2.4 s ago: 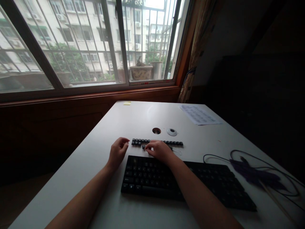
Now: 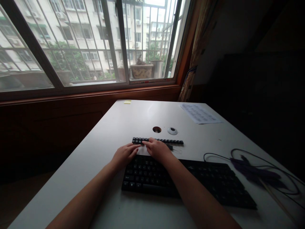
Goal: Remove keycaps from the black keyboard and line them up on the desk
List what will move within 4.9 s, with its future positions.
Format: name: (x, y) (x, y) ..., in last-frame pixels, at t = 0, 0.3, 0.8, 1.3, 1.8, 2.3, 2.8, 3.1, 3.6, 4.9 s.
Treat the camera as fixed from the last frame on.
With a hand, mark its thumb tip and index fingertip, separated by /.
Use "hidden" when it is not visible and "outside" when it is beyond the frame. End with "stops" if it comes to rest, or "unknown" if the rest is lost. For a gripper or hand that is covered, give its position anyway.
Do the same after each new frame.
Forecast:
wire keycap puller with black handle: (171, 148) (171, 148) (171, 148) (171, 148) (171, 148) (171, 148) (169, 147) (168, 151) (156, 145) (149, 149)
right hand: (147, 147)/(142, 142) (147, 147)/(142, 142) (146, 147)/(142, 142) (147, 147)/(142, 143) (147, 146)/(143, 141) (164, 141)/(164, 142) (172, 151)/(170, 148) (172, 153)/(169, 150) (151, 151)/(152, 153) (145, 155)/(148, 156)

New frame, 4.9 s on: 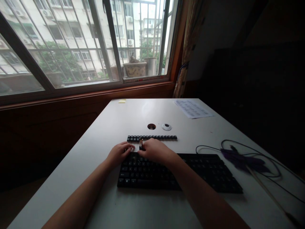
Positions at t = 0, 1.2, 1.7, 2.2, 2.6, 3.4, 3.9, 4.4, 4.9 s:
wire keycap puller with black handle: (142, 146) (144, 146) (144, 146) (141, 148) (143, 146) (140, 151) (144, 145) (136, 154) (144, 143)
right hand: (140, 152)/(143, 153) (141, 154)/(149, 154) (140, 153)/(149, 153) (138, 151)/(142, 155) (137, 148)/(144, 154) (136, 153)/(140, 156) (138, 148)/(145, 154) (136, 155)/(141, 158) (139, 147)/(146, 152)

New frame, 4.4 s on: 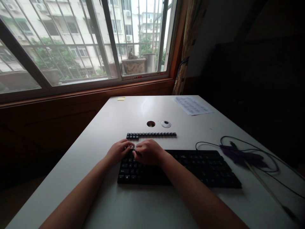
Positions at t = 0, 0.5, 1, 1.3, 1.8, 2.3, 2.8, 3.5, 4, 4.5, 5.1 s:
wire keycap puller with black handle: (136, 151) (143, 141) (145, 140) (146, 139) (146, 139) (145, 138) (145, 138) (141, 140) (138, 147) stops
black keycap: hidden hidden hidden hidden hidden (136, 148) (135, 146) (129, 138) (128, 137) (128, 137) (126, 138)
left hand: (131, 147)/(135, 147) (131, 146)/(135, 146) (131, 145)/(134, 145) (134, 150)/(138, 146) (136, 153)/(136, 148) (136, 150)/(135, 147) (135, 147)/(135, 144) (131, 141)/(129, 138) (130, 140)/(128, 137) (127, 138)/(127, 137) (126, 138)/(124, 137)
right hand: (136, 152)/(141, 155) (138, 144)/(145, 150) (139, 142)/(148, 147) (140, 140)/(148, 146) (138, 139)/(144, 148) (138, 138)/(143, 147) (138, 139)/(141, 146) (136, 142)/(138, 145) (135, 146)/(138, 147) (136, 146)/(139, 147) (138, 146)/(143, 149)

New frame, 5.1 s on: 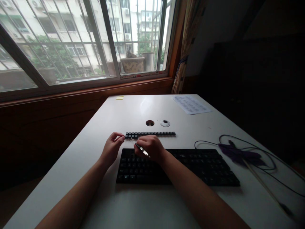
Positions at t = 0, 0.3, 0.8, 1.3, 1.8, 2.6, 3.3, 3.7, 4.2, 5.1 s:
wire keycap puller with black handle: (139, 147) (148, 137) (150, 133) (149, 134) (144, 131) (151, 128) (152, 128) (151, 129) (149, 130) (139, 137)
black keycap: (124, 137) hidden hidden hidden hidden hidden hidden hidden hidden (135, 139)
left hand: (125, 138)/(123, 137) (126, 138)/(124, 137) (126, 138)/(125, 137) (126, 138)/(125, 137) (126, 138)/(125, 137) (128, 139)/(127, 139) (128, 140)/(127, 139) (129, 140)/(128, 139) (130, 141)/(130, 140) (125, 137)/(128, 139)
right hand: (137, 146)/(142, 149) (143, 134)/(145, 140) (147, 130)/(143, 123) (146, 133)/(144, 137) (144, 135)/(149, 142) (147, 129)/(147, 133) (148, 128)/(149, 135) (147, 129)/(147, 137) (145, 131)/(144, 135) (137, 142)/(135, 139)

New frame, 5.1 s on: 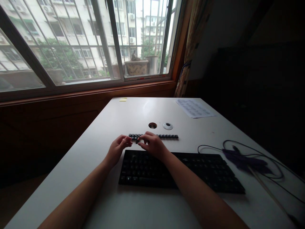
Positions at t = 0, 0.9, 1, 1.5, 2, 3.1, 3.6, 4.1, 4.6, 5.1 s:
wire keycap puller with black handle: (142, 139) (146, 137) (146, 138) (147, 141) (145, 143) (146, 142) (146, 141) (146, 141) (155, 135) (165, 128)
right hand: (140, 144)/(138, 141) (144, 143)/(143, 140) (144, 142)/(142, 140) (144, 141)/(142, 141) (145, 144)/(143, 142) (146, 143)/(142, 139) (146, 142)/(142, 138) (147, 143)/(142, 138) (147, 140)/(143, 135) (163, 124)/(156, 128)

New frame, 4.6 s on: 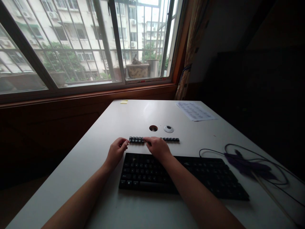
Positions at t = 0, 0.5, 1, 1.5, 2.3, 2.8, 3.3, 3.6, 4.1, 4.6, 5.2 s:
wire keycap puller with black handle: (156, 138) (166, 131) (168, 127) (156, 153) (159, 152) (157, 154) (156, 155) (155, 156) (156, 156) (157, 156) (158, 154)
black keycap: hidden hidden hidden hidden hidden hidden (145, 159) (145, 159) (142, 156) (141, 157) (134, 152)
left hand: (128, 141)/(129, 143) (125, 140)/(127, 141) (128, 147)/(129, 149) (129, 152)/(129, 153) (130, 152)/(130, 153) (141, 164)/(144, 156) (143, 163)/(143, 155) (142, 162)/(142, 157) (141, 159)/(141, 155) (141, 160)/(141, 156) (135, 155)/(136, 151)
right hand: (148, 143)/(143, 138) (164, 127)/(157, 131) (165, 126)/(160, 129) (150, 151)/(152, 156) (152, 151)/(153, 156) (153, 151)/(151, 154) (151, 153)/(148, 155) (151, 155)/(148, 157) (152, 154)/(149, 154) (154, 155)/(149, 154) (155, 151)/(151, 153)

